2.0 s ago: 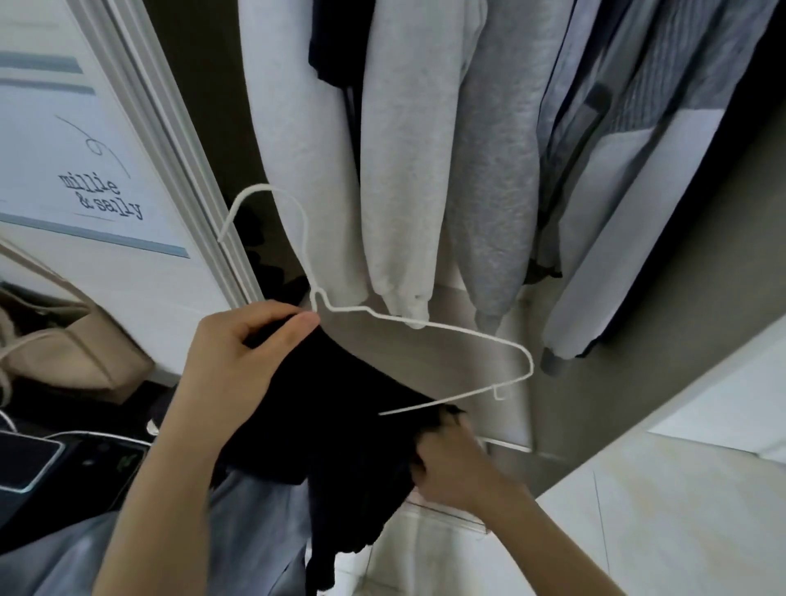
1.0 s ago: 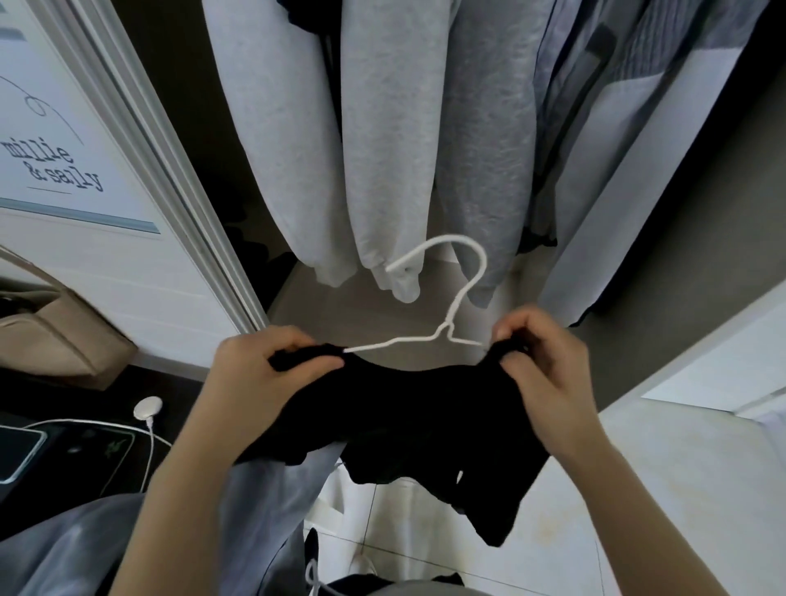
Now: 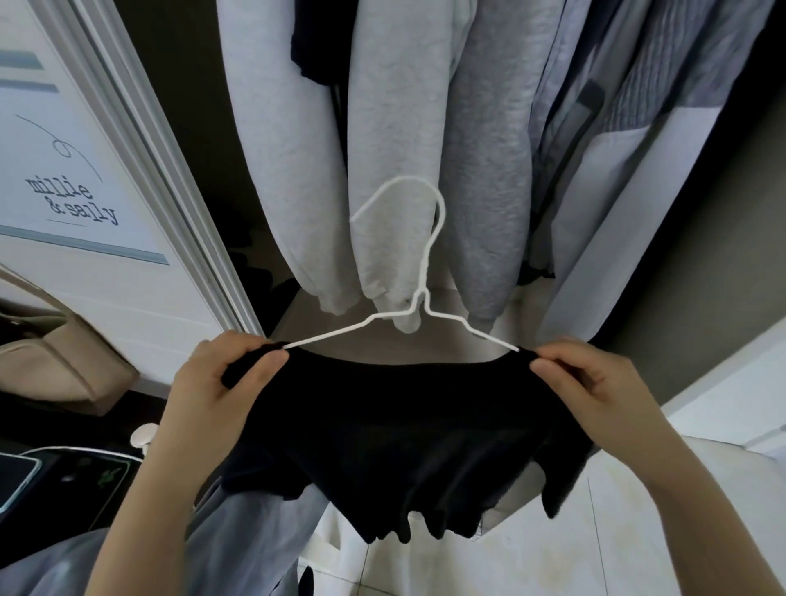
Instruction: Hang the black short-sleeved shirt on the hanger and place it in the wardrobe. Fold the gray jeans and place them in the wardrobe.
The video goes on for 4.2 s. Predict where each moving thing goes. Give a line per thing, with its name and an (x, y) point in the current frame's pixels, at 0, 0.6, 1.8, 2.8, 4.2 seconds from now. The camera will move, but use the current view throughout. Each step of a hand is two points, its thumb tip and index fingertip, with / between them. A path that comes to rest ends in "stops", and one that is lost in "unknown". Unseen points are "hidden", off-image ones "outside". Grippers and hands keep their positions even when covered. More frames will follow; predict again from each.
white wire hanger: (421, 295) (298, 11) hidden outside hidden
black short-sleeved shirt: (405, 442) (391, 315) outside outside outside
left hand: (286, 348)/(288, 361) (226, 142)/(232, 183) outside outside (114, 510)/(115, 486)
right hand: (529, 363)/(525, 377) (627, 105)/(574, 110) unknown

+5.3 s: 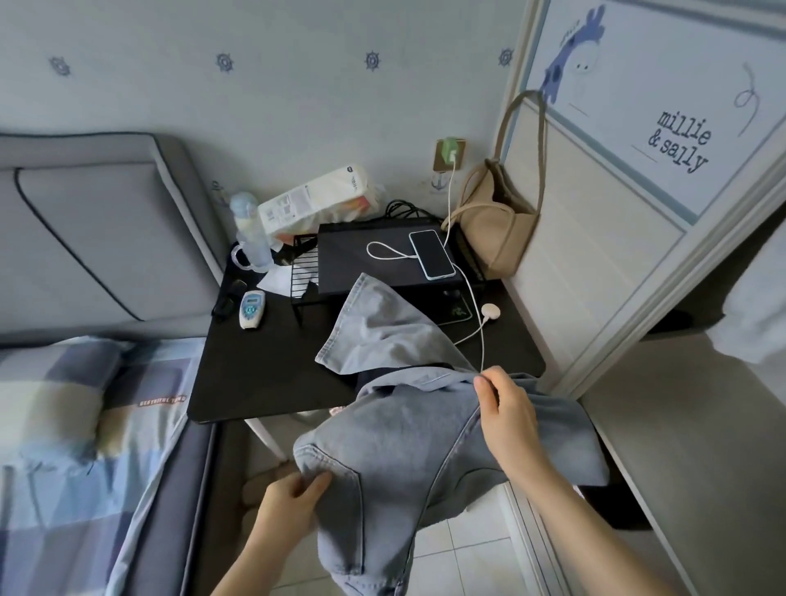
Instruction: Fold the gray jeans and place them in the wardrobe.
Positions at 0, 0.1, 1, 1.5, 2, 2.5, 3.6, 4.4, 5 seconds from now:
gray jeans: (411, 442) (414, 441) hidden hidden hidden hidden outside outside hidden

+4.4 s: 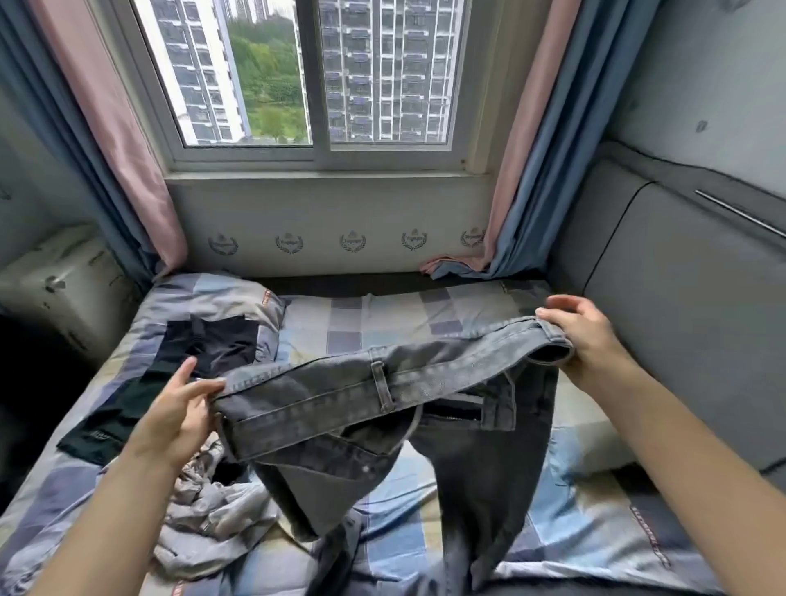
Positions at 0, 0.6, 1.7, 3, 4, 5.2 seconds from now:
gray jeans: (424, 424) (419, 407) (397, 432) (367, 431) (368, 450) (378, 456)
left hand: (221, 384)/(216, 354) (252, 401)/(268, 359) (205, 277)/(215, 286) (323, 494)/(313, 490) outside/(309, 591) (384, 582)/(377, 591)
right hand: (536, 313)/(547, 302) (519, 336)/(510, 313) (540, 263)/(542, 290) (429, 445)/(437, 449) (378, 569)/(379, 553) (455, 555)/(453, 548)

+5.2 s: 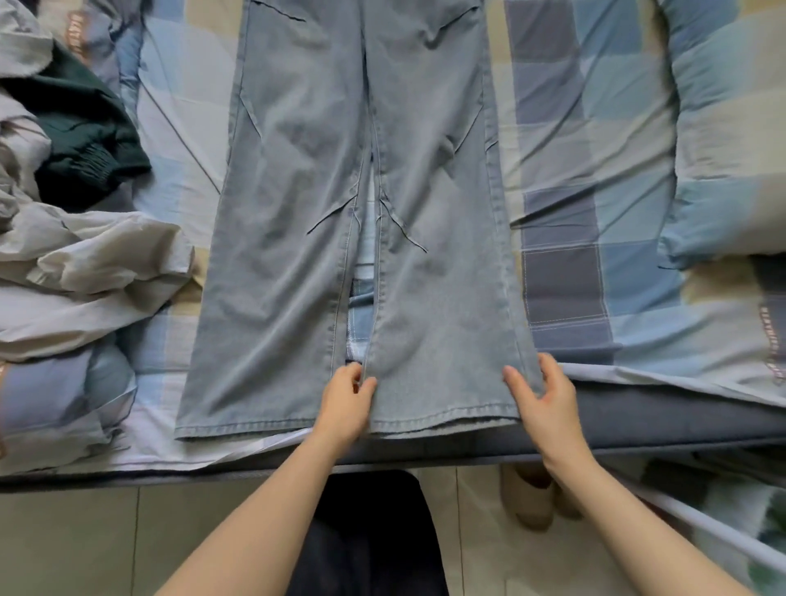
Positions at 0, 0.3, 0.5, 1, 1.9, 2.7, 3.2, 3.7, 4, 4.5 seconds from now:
gray jeans: (375, 184) (375, 180) (376, 181) (344, 145) (280, 140) (277, 173) (279, 180) (300, 212) (308, 213) (306, 195)
left hand: (374, 379)/(361, 393) (365, 419)/(363, 404) (397, 400)/(396, 389) (398, 347)/(391, 355) (267, 347)/(261, 361) (183, 389)/(153, 405) (195, 383)/(206, 400) (228, 463)/(221, 467) (209, 487)/(198, 495) (249, 210)/(248, 206)
right hand: (509, 369)/(508, 359) (520, 429)/(522, 433) (498, 405)/(495, 395) (465, 293)/(447, 299) (295, 100)/(308, 95) (332, 275)/(336, 279) (309, 361)/(313, 356) (366, 422)/(360, 434) (386, 405)/(391, 416) (325, 147)/(323, 148)

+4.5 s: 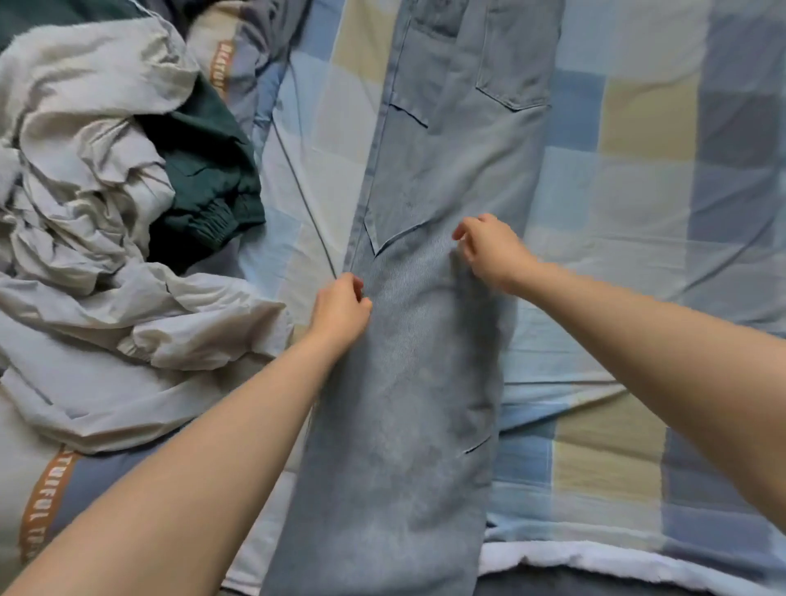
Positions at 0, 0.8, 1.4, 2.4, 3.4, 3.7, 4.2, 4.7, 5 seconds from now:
gray jeans: (430, 289) (426, 267) (447, 206) (456, 168) (443, 193) (447, 212) (437, 231) (432, 276) (431, 309)
left hand: (363, 296)/(360, 287) (356, 270)/(342, 267) (387, 172)/(365, 168) (380, 161)/(362, 130) (377, 162)/(359, 129) (380, 160)/(364, 131) (380, 174)/(361, 149) (349, 346)/(337, 347) (339, 491)/(339, 481)
right hand: (465, 240)/(459, 237) (405, 117)/(394, 119) (449, 76)/(418, 62) outside (501, 130)/(511, 150) (548, 122)/(556, 154) (550, 177)/(551, 190) (489, 368)/(480, 383) (455, 462)/(447, 455)

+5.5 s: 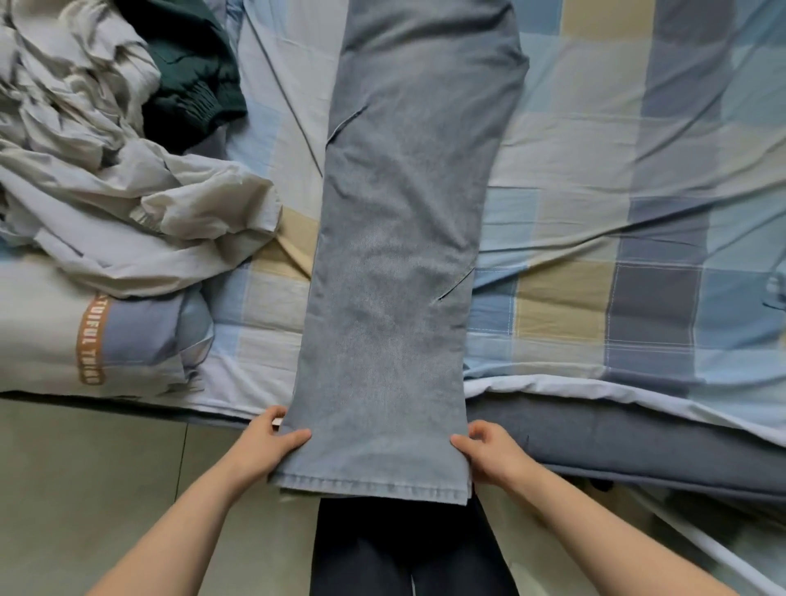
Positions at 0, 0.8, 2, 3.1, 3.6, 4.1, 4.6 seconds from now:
gray jeans: (405, 209) (414, 139) (425, 226) (423, 186) (425, 189) (422, 239) (419, 229)
left hand: (308, 435)/(298, 418) (331, 290)/(322, 294) (341, 457)/(342, 467) (360, 239)/(347, 239) (360, 269)/(348, 268) (358, 371)/(355, 380) (464, 275)/(461, 233)
right hand: (451, 441)/(455, 438) (455, 297)/(456, 292) (524, 461)/(516, 407) (508, 225)/(501, 245) (482, 277)/(477, 272) (483, 362)/(482, 365) (534, 261)/(536, 264)

